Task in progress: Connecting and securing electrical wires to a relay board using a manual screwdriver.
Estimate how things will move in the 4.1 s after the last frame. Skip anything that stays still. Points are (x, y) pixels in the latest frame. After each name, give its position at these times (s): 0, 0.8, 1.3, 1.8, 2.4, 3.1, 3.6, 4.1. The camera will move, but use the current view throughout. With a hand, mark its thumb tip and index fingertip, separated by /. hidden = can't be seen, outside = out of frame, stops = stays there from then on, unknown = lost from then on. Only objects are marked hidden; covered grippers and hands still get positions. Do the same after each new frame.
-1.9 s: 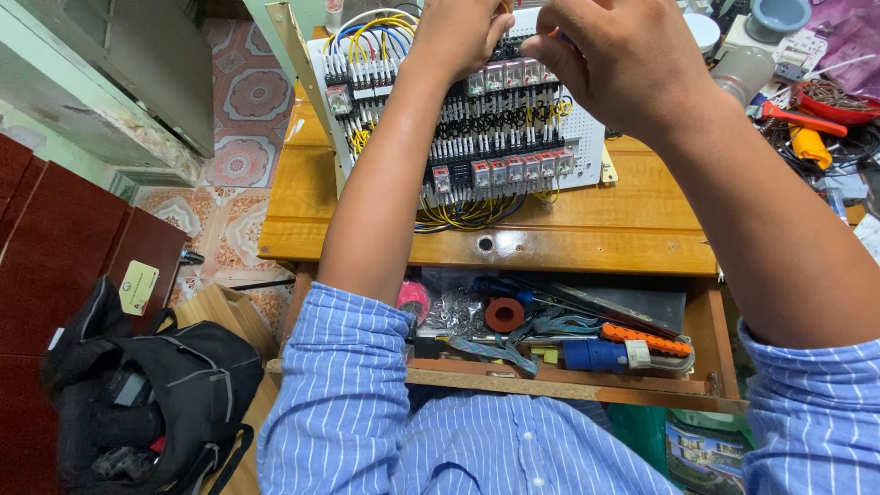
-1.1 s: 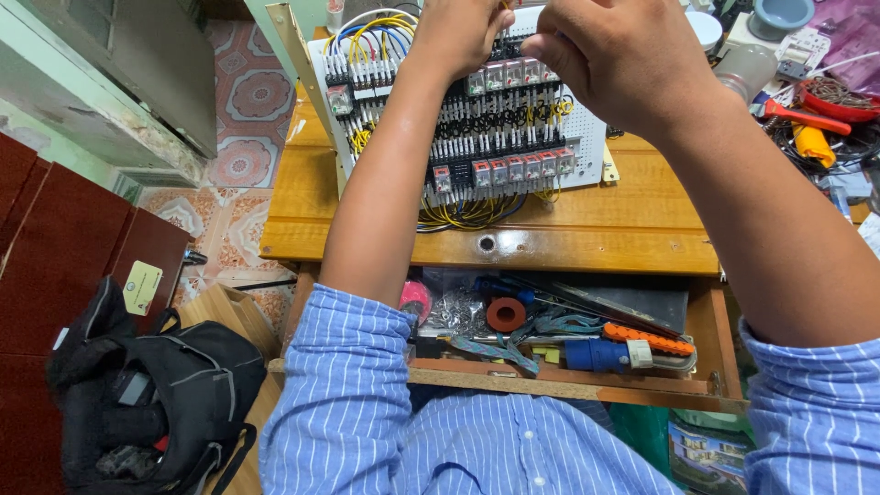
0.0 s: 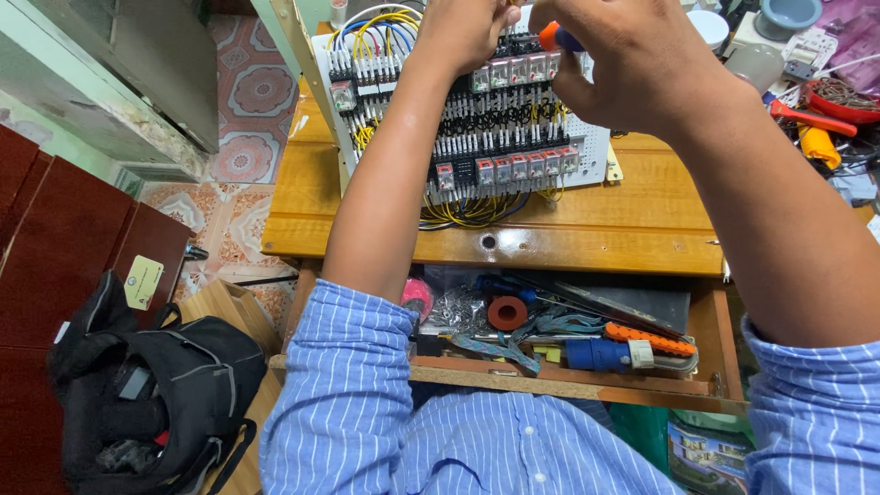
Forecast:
orange and blue screwdriver: (558, 37) (562, 41) (559, 35) (556, 28) (562, 40) (554, 38) (559, 30) (649, 190)
left hand: (513, 16)/(498, 17) (511, 15)/(504, 11) (513, 17)/(503, 15) (515, 18)/(509, 13) (514, 13)/(516, 11) (516, 13)/(516, 12) (516, 16)/(515, 10) outside
right hand: (584, 55)/(556, 30) (561, 40)/(553, 31) unknown

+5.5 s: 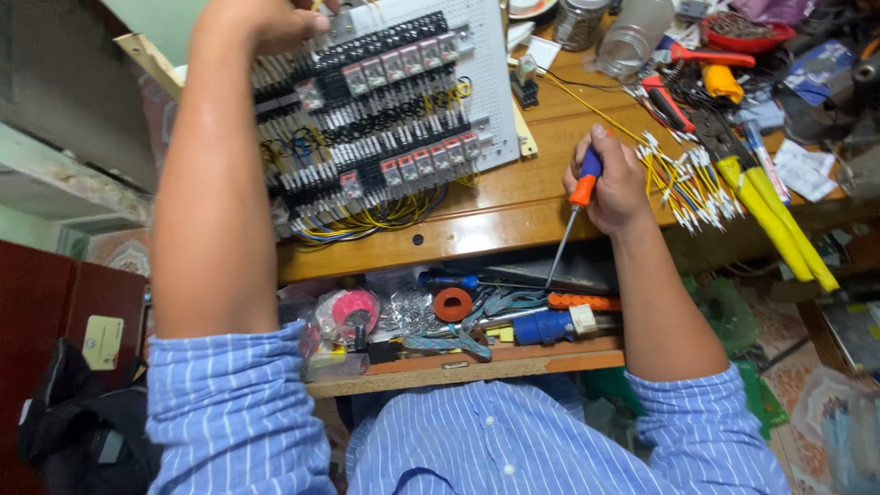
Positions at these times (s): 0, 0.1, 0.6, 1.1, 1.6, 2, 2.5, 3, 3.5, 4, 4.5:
orange and blue screwdriver: (583, 190) (604, 189) (690, 162) (671, 177) (654, 177) (649, 178) (666, 166) (671, 169) (529, 228) (547, 211) (557, 204)
yellow wire with white ends: hidden hidden hidden hidden hidden hidden hidden (610, 128) (475, 179) (471, 213) (500, 223)
yellow wire with white ends: hidden hidden (308, 18) (319, 6) outside outside outside outside hidden hidden hidden
left hand: (324, 22)/(311, 17) (318, 25)/(303, 25) (301, 29)/(287, 31) (300, 27)/(298, 33) (311, 30)/(305, 26) (309, 31)/(322, 8) (315, 37)/(322, 7) outside (491, 214)/(489, 199) (476, 224)/(476, 223) (486, 243)/(490, 235)
right hand: (598, 126)/(580, 160) (617, 124)/(600, 158) (664, 163)/(671, 155) (643, 199)/(654, 172) (632, 199)/(640, 175) (625, 201)/(638, 178) (644, 177)/(652, 152) (631, 160)/(633, 145) (498, 211)/(503, 207) (510, 199)/(511, 190) (516, 197)/(519, 193)

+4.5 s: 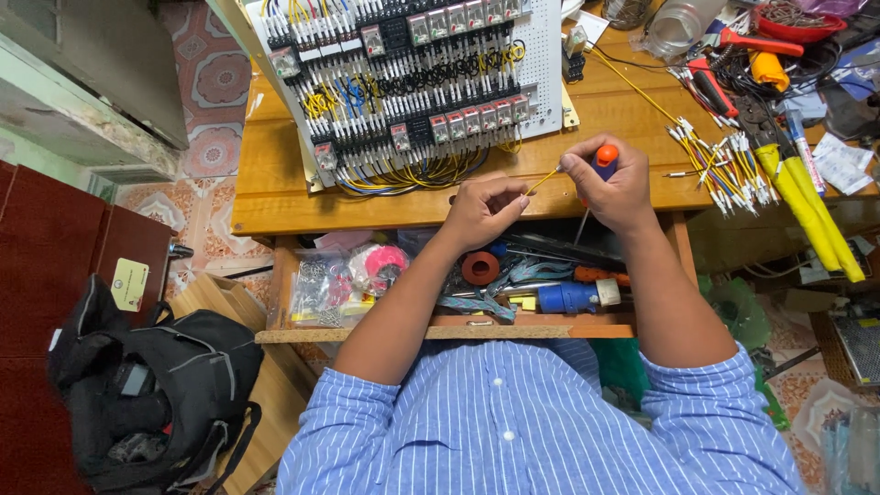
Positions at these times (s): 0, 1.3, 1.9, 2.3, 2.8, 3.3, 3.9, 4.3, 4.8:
orange and blue screwdriver: (602, 165) (569, 186) (578, 181) (578, 185) (576, 189) (576, 187) (572, 189) (584, 175) (579, 178)
yellow wire with white ends: (543, 180) (531, 190) (531, 189) (531, 188) (531, 190) (532, 186) (527, 187) (526, 170) (476, 161)
left hand: (527, 198)/(532, 192) (527, 187)/(531, 197) (531, 188)/(532, 191) (530, 188)/(531, 190) (531, 190)/(530, 186) (530, 189)/(528, 185) (529, 191)/(527, 187) (530, 190)/(533, 180) (517, 174)/(512, 167)
right hand: (562, 155)/(566, 151) (532, 184)/(541, 182) (539, 178)/(560, 178) (541, 180)/(562, 183) (540, 181)/(557, 187) (541, 180)/(554, 184) (537, 190)/(534, 183) (545, 167)/(547, 160) (532, 172)/(540, 163)

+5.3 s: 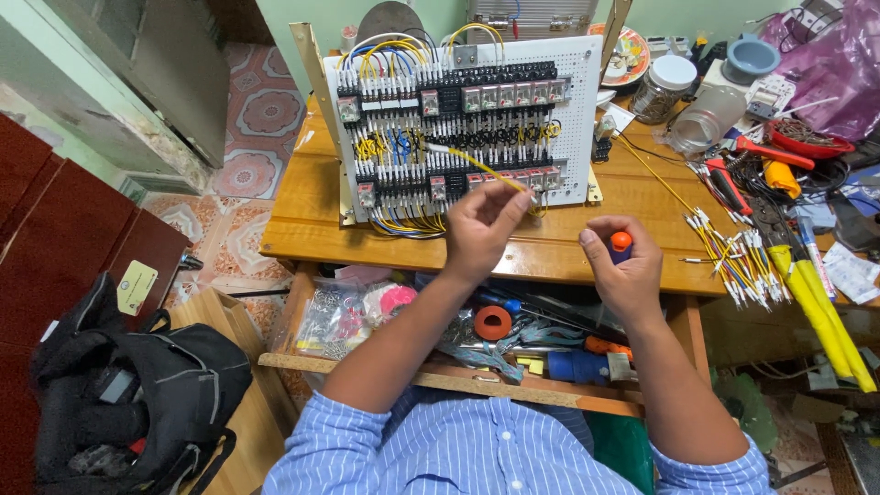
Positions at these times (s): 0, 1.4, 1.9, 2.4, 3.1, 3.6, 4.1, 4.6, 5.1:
orange and blue screwdriver: (620, 247) (581, 125) (511, 71) (496, 66) hidden hidden (486, 65) stops
yellow wire with white ends: (481, 166) (449, 43) hidden hidden hidden hidden hidden hidden hidden
left hand: (526, 197)/(524, 188) (458, 45)/(460, 53) (459, 45)/(456, 41) (461, 53)/(458, 40) (451, 58)/(455, 40) (454, 54)/(454, 47) (456, 55)/(454, 38) (459, 54)/(462, 28) (458, 55)/(458, 15)
right hand: (582, 231)/(590, 224) (594, 133)/(607, 117) (503, 64)/(505, 70) (489, 58)/(494, 62) (453, 70)/(463, 57) (460, 65)/(483, 60) (469, 72)/(478, 50) (475, 68)/(481, 53) (481, 67)/(482, 59)

